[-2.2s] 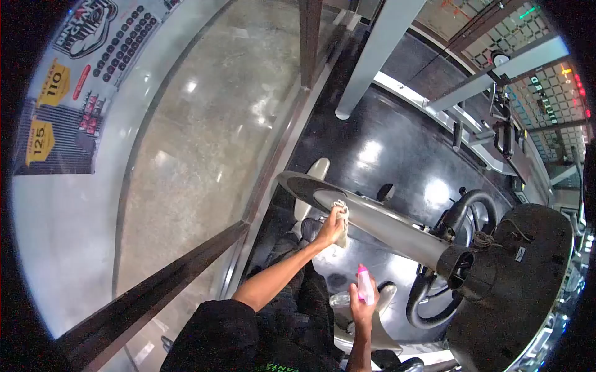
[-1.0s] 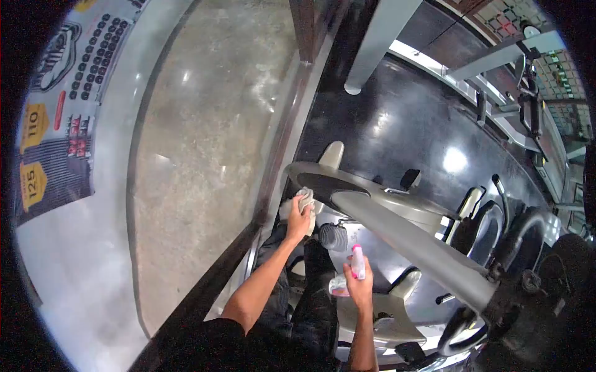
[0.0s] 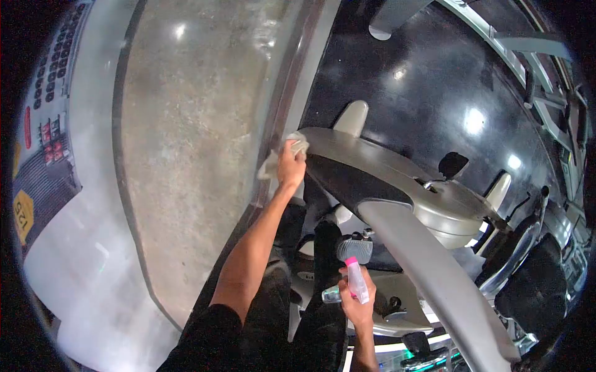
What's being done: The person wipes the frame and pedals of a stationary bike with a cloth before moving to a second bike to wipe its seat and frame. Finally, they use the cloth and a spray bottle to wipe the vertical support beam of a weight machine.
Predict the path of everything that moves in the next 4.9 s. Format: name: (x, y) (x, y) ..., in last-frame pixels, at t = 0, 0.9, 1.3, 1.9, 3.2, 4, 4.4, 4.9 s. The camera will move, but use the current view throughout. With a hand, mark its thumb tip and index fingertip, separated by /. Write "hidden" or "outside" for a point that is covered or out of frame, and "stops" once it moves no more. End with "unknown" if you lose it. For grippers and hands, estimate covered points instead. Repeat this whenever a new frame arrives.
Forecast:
beige cleaning cloth: (287, 152) (310, 160) (332, 193) (395, 185) (326, 142) (327, 217) (345, 251) (367, 241)
clear spray bottle with pink nozzle: (352, 285) (348, 288) (359, 293) (366, 297) (376, 296) (373, 314) (371, 332) (375, 342)
left hand: (301, 153)/(295, 140) (314, 174)/(314, 156) (329, 199)/(325, 180) (392, 190)/(407, 185) (331, 154)/(341, 143) (326, 233)/(340, 219) (342, 270)/(361, 264) (365, 256)/(378, 247)
right hand: (343, 282)/(344, 271) (341, 285)/(342, 273) (349, 292)/(351, 277) (356, 293)/(359, 282) (369, 294)/(371, 280) (364, 311)/(369, 297) (363, 330)/(368, 319) (368, 340)/(374, 329)

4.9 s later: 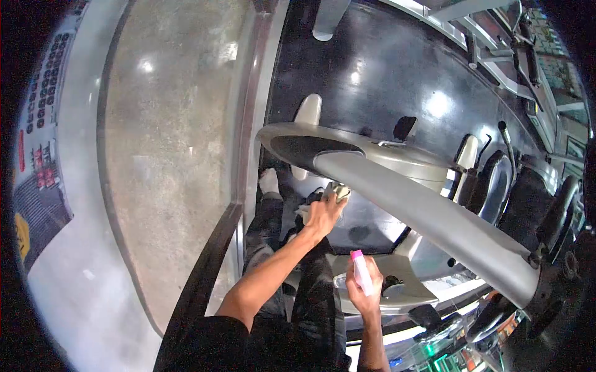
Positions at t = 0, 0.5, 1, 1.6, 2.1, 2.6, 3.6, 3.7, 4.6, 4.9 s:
beige cleaning cloth: (333, 195) (348, 226) (328, 228) (321, 210) (335, 202) (346, 218) (349, 134) (348, 148) (338, 142) (390, 151)
clear spray bottle with pink nozzle: (359, 275) (360, 281) (352, 285) (350, 287) (354, 287) (357, 290) (354, 280) (357, 281) (370, 260) (371, 263)
left hand: (334, 209)/(345, 199) (344, 236)/(357, 229) (336, 241)/(345, 237) (322, 227)/(338, 217) (331, 216)/(346, 208) (337, 226)/(353, 221) (348, 138)/(348, 118) (342, 147)/(344, 140) (336, 133)/(327, 133) (386, 153)/(377, 145)
right hand: (351, 275)/(353, 259) (354, 278)/(355, 268) (346, 282)/(346, 272) (344, 285)/(344, 273) (347, 288)/(348, 275) (352, 289)/(351, 276) (348, 282)/(349, 267) (352, 278)/(351, 268) (363, 261)/(365, 245) (364, 263)/(367, 246)

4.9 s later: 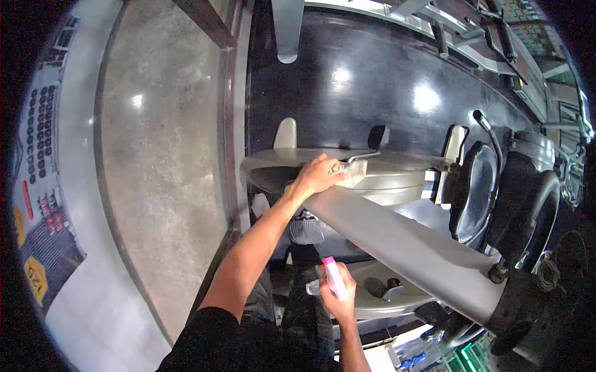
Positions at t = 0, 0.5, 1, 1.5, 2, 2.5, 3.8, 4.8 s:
beige cleaning cloth: (348, 172) (309, 171) (288, 226) (307, 303) outside hidden hidden (532, 319)
clear spray bottle with pink nozzle: (330, 281) (342, 299) (357, 334) outside outside hidden hidden (521, 356)
left hand: (344, 175)/(336, 168) (300, 173)/(293, 167) (285, 225)/(283, 224) (284, 306)/(288, 289) outside unknown
right hand: (324, 281)/(324, 266) (335, 298)/(336, 288) (347, 332)/(352, 319) outside unknown

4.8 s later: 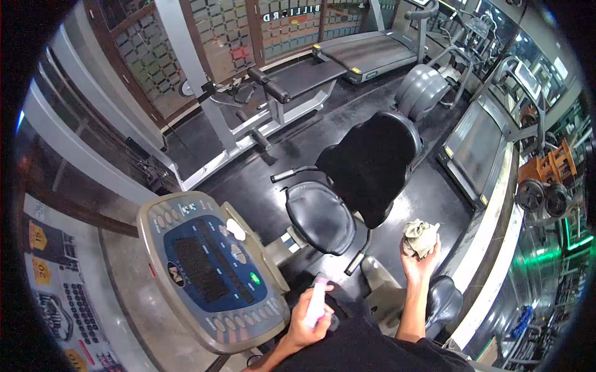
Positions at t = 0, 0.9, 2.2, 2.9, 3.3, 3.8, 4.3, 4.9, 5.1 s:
beige cleaning cloth: (420, 238) (401, 242) (432, 214) (397, 187) (393, 197) (391, 201) (379, 233) (355, 276) (368, 266)
clear spray bottle with pink nozzle: (318, 304) (354, 269) (380, 240) (418, 259) (439, 261) (414, 267) (390, 270) stops
left hand: (330, 311)/(322, 289) (363, 273)/(360, 251) (386, 235)/(379, 224) (414, 252)/(402, 252) (429, 259)/(426, 261) (405, 265)/(400, 269) (380, 268)/(381, 269) (383, 270)/(379, 272) (385, 269)/(382, 271)
right hand: (439, 234)/(427, 224) (422, 247)/(422, 235) (444, 204)/(436, 200) (406, 189)/(395, 189) (396, 196)/(384, 196) (394, 198)/(386, 199) (380, 230)/(374, 229) (361, 269)/(358, 274) (367, 261)/(367, 265)

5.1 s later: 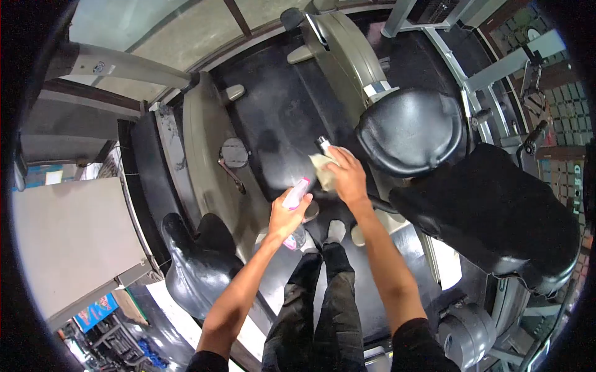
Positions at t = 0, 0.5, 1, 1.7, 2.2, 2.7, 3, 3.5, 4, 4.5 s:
beige cleaning cloth: (325, 170) (326, 150) (352, 193) (312, 138) (352, 200) (374, 210) (354, 195) (400, 224) (334, 225) (400, 360)
clear spray bottle with pink nozzle: (296, 209) (290, 198) (283, 183) (269, 166) (280, 174) (295, 186) (297, 187) (303, 195) (338, 282) outside
left hand: (310, 195)/(307, 191) (306, 187)/(304, 178) (303, 169)/(302, 158) (286, 152)/(285, 144) (297, 163)/(298, 154) (316, 178)/(311, 175) (318, 180)/(315, 178) (326, 189)/(322, 188) (353, 278)/(352, 270) outside
right hand: (334, 173)/(328, 168) (343, 163)/(328, 143) (362, 195)/(355, 190) (323, 137)/(319, 129) (362, 213)/(354, 205) (377, 222)/(375, 204) (339, 200)/(330, 181) (413, 221)/(412, 220) (333, 239)/(337, 226) (411, 357)/(410, 347)

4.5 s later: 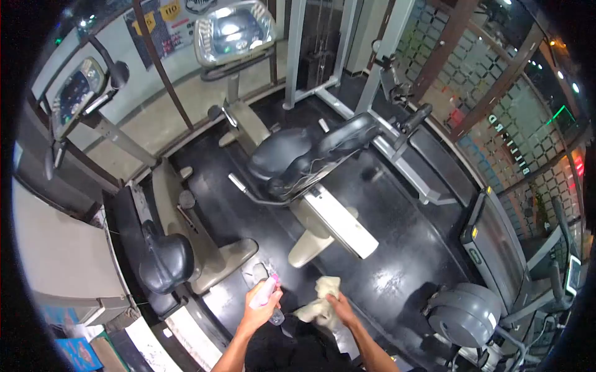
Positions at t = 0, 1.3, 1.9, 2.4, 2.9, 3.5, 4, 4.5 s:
beige cleaning cloth: (321, 302) (388, 214) (377, 184) (366, 158) (371, 134) (376, 150) (379, 146) (348, 202)
clear spray bottle with pink nozzle: (269, 298) (355, 208) (366, 186) (359, 218) (359, 222) (362, 230) (360, 243) (359, 245)
left hand: (280, 291)/(279, 287) (362, 191)/(355, 192) (372, 171)/(367, 173) (362, 204)/(360, 206) (361, 206)/(360, 207) (363, 215)/(361, 216) (360, 228)/(358, 228) (357, 230)/(355, 231)
right hand: (327, 295)/(325, 288) (397, 206)/(390, 201) (380, 177)/(375, 173) (377, 148)/(370, 144) (364, 153)/(354, 143) (371, 151)/(360, 166) (376, 147)/(365, 150) (356, 185)/(350, 189)

